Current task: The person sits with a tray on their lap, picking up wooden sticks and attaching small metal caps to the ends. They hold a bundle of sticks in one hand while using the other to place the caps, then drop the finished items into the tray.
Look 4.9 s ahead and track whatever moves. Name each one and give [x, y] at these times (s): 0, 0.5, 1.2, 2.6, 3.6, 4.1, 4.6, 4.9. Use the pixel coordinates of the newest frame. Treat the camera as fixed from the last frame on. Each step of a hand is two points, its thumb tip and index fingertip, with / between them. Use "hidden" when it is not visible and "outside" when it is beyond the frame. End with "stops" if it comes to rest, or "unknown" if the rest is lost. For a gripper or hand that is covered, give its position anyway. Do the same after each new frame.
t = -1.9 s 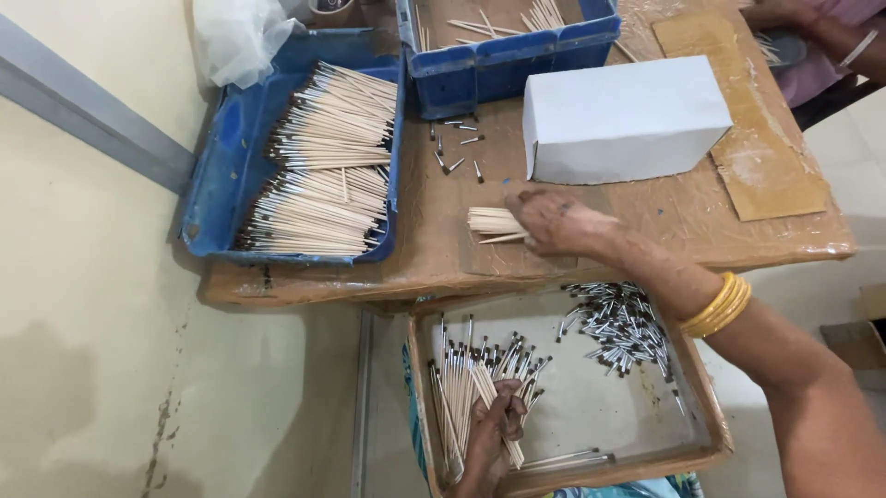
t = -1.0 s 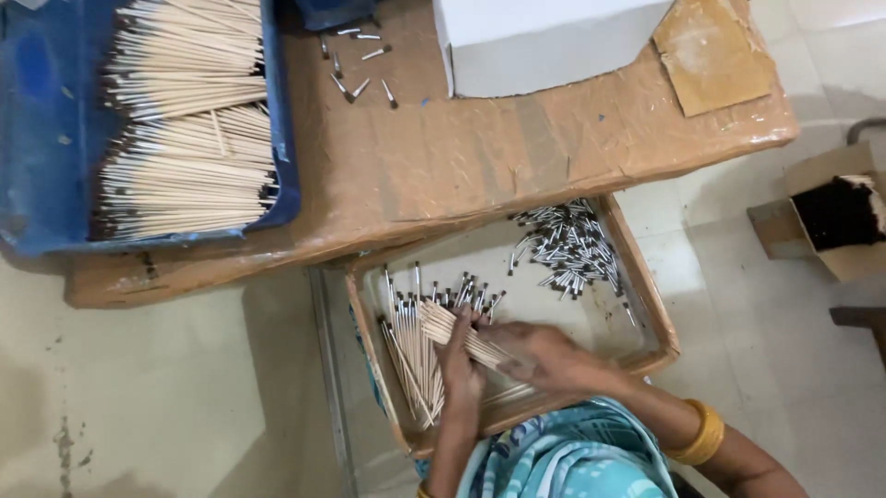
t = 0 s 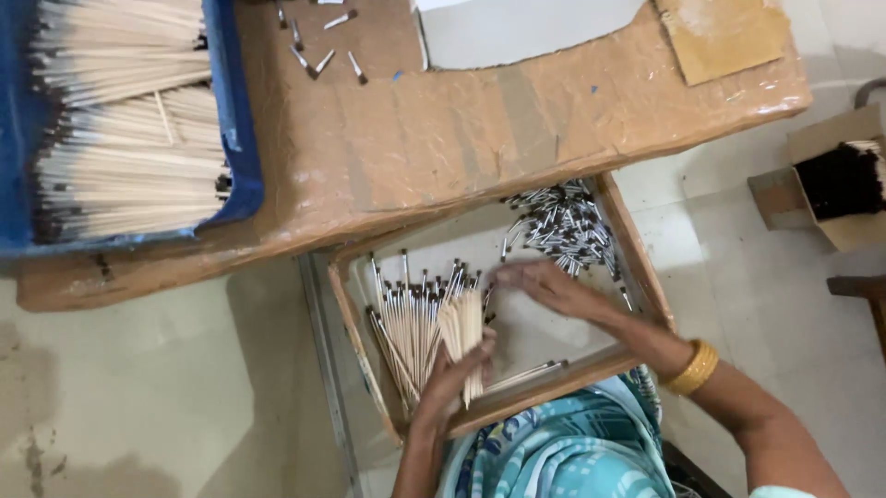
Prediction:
bundle of plain wooden sticks: [465, 339] [441, 328] [455, 328] [448, 343] [441, 343] [445, 342] [457, 354] [449, 347]
left hand: [492, 345]/[494, 335] [467, 326]/[466, 319] [492, 335]/[486, 336] [473, 343]/[477, 334] [468, 345]/[469, 334] [480, 344]/[481, 333] [466, 364]/[466, 344] [459, 354]/[456, 338]
right hand: [509, 281]/[491, 277] [501, 244]/[501, 236] [508, 275]/[509, 280] [513, 276]/[513, 282] [502, 272]/[499, 276] [503, 288]/[505, 290] [534, 216]/[526, 205] [533, 230]/[519, 223]

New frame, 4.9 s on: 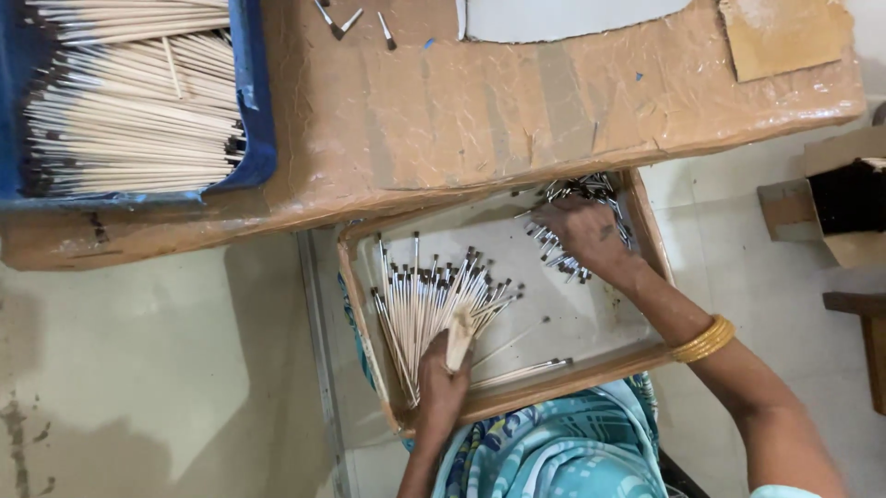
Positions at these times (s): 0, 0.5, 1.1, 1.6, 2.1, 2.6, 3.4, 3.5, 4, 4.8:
bundle of plain wooden sticks: [458, 340] [458, 333] [460, 339] [480, 348] [444, 339] [460, 343] [437, 353] [432, 354] [446, 339] [444, 358]
left hand: [468, 349]/[466, 332] [487, 337]/[494, 324] [490, 342]/[494, 331] [479, 354]/[479, 332] [478, 342]/[476, 327] [489, 349]/[491, 338] [460, 360]/[457, 349] [455, 354]/[456, 349] [479, 342]/[482, 328] [459, 368]/[458, 351]
right hand: [554, 227]/[541, 219] [528, 265]/[525, 271] [531, 271]/[531, 277] [520, 282]/[516, 282] [527, 268]/[523, 274] [527, 287]/[529, 294] [524, 229]/[520, 217] [525, 228]/[512, 211] [520, 273]/[515, 281] [531, 235]/[521, 216]

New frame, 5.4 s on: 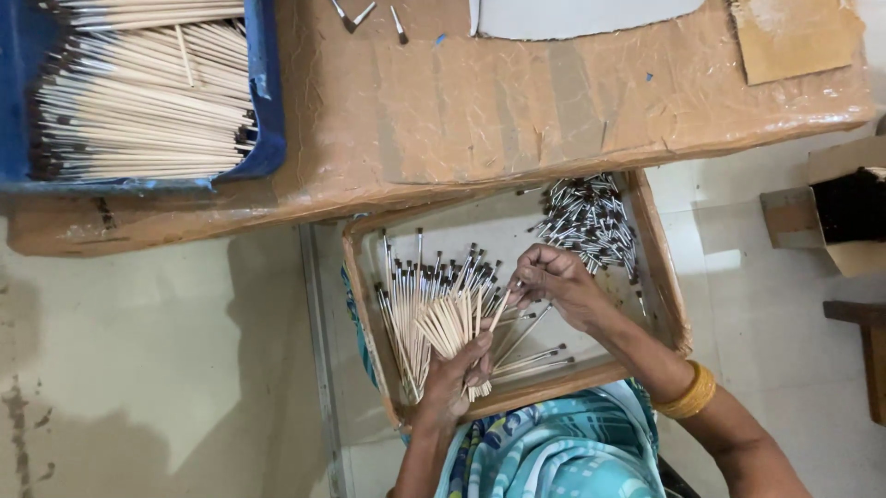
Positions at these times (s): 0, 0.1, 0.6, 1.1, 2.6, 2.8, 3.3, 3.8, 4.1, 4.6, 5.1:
bundle of plain wooden sticks: [451, 335] [454, 334] [467, 347] [444, 336] [447, 336] [448, 331] [456, 338] [458, 343] [459, 338] [436, 343] [445, 341]
left hand: [485, 338]/[489, 324] [487, 340]/[491, 326] [466, 358]/[465, 332] [474, 336]/[473, 326] [461, 340]/[460, 336] [467, 335]/[458, 316] [484, 338]/[488, 323] [487, 346]/[493, 333] [494, 346]/[495, 329] [447, 353]/[453, 324] [465, 346]/[469, 334]
right hand: [524, 268]/[518, 276] [525, 271]/[520, 279] [524, 239]/[518, 225] [513, 245]/[511, 245] [546, 237]/[536, 224] [527, 256]/[530, 246] [527, 273]/[523, 276] [523, 284]/[524, 291] [519, 287]/[520, 291] [519, 291]/[518, 292] [551, 227]/[543, 216]

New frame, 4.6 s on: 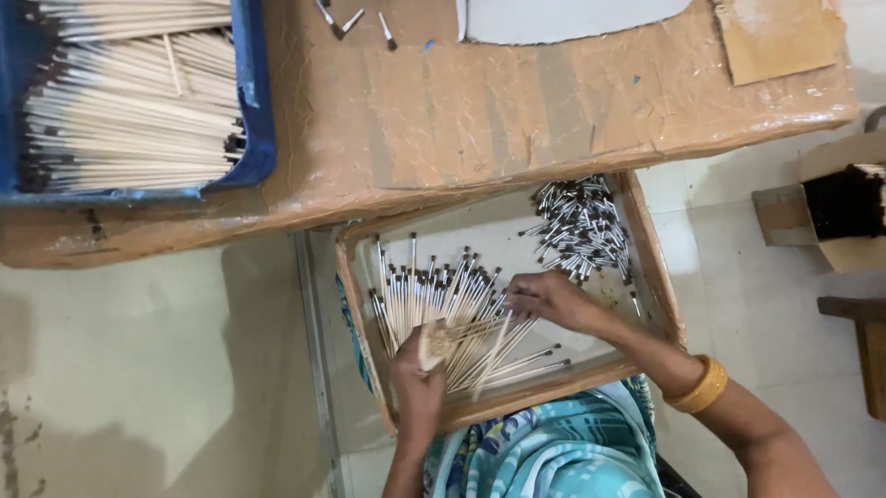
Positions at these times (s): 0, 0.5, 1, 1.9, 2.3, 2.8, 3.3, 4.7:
bundle of plain wooden sticks: [432, 346] [441, 344] [457, 328] [453, 335] [462, 343] [433, 344] [438, 338] [447, 354]
left hand: [443, 356]/[448, 327] [460, 348]/[465, 336] [487, 335]/[493, 323] [489, 342]/[491, 332] [456, 351]/[456, 320] [449, 348]/[450, 337] [455, 346]/[456, 334] [453, 366]/[453, 343]
right hand: [514, 293]/[513, 293] [545, 228]/[537, 217] [528, 269]/[521, 273] [526, 283]/[525, 288] [492, 308]/[489, 295] [502, 330]/[478, 325] [534, 239]/[521, 220] [555, 216]/[539, 195]

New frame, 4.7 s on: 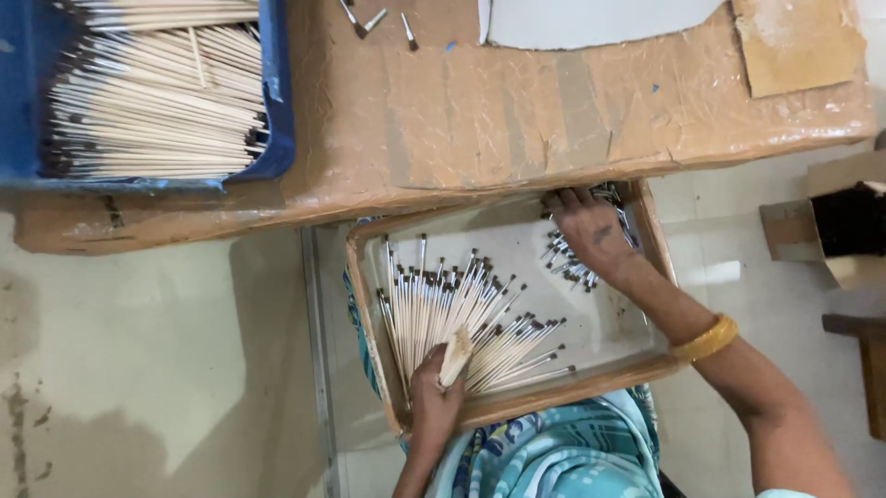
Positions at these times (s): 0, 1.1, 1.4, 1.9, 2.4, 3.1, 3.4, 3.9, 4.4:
bundle of plain wooden sticks: [455, 357] [465, 332] [467, 335] [464, 334] [461, 333] [455, 333] [459, 335] [457, 346] [479, 348]
left hand: [461, 370]/[462, 346] [498, 340]/[494, 328] [502, 339]/[497, 330] [505, 342]/[497, 328] [457, 350]/[445, 321] [487, 335]/[491, 322] [495, 343]/[496, 330] [493, 347]/[493, 335] [471, 364]/[473, 329]
right hand: [567, 223]/[551, 202] [531, 275]/[527, 279] [535, 272]/[531, 278] [532, 281]/[532, 286] [524, 253]/[522, 236] [528, 266]/[525, 272] [525, 284]/[525, 289] [521, 294]/[523, 294] [531, 255]/[523, 245]

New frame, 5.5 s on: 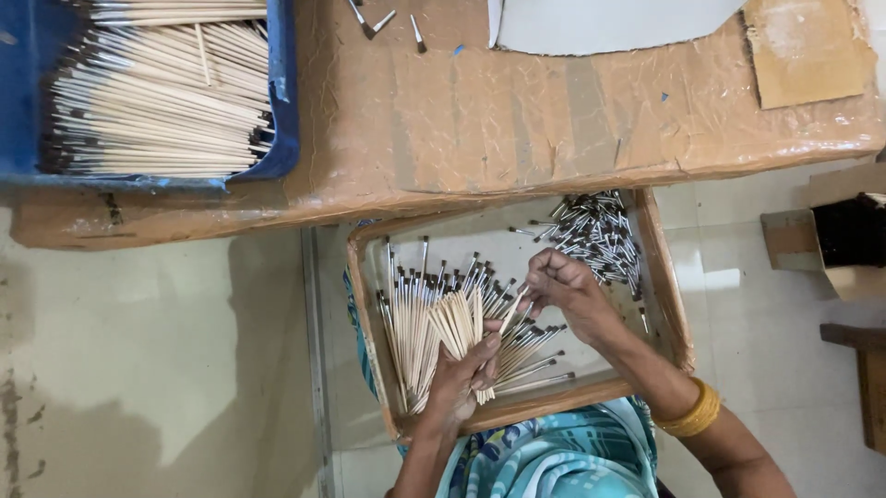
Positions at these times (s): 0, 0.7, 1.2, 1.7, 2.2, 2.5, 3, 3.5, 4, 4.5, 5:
bundle of plain wooden sticks: [464, 333] [502, 355] [453, 348] [468, 340] [478, 348] [500, 352] [467, 339] [465, 336] [464, 332] [472, 331] [466, 346]
left hand: [494, 340]/[497, 327] [490, 371]/[497, 333] [476, 355]/[475, 345] [502, 347]/[499, 327] [506, 351]/[505, 332] [492, 363]/[500, 323] [487, 346]/[488, 334] [486, 340]/[491, 340] [484, 341]/[488, 337] [487, 342]/[487, 329] [484, 352]/[488, 344]
right hand: [532, 278]/[530, 281] [524, 289]/[526, 298] [532, 254]/[520, 237] [529, 278]/[525, 281] [533, 288]/[535, 293] [526, 286]/[526, 294] [546, 247]/[535, 226] [551, 244]/[553, 243] [574, 222]/[574, 211] [546, 231]/[534, 220] [549, 249]/[540, 230]

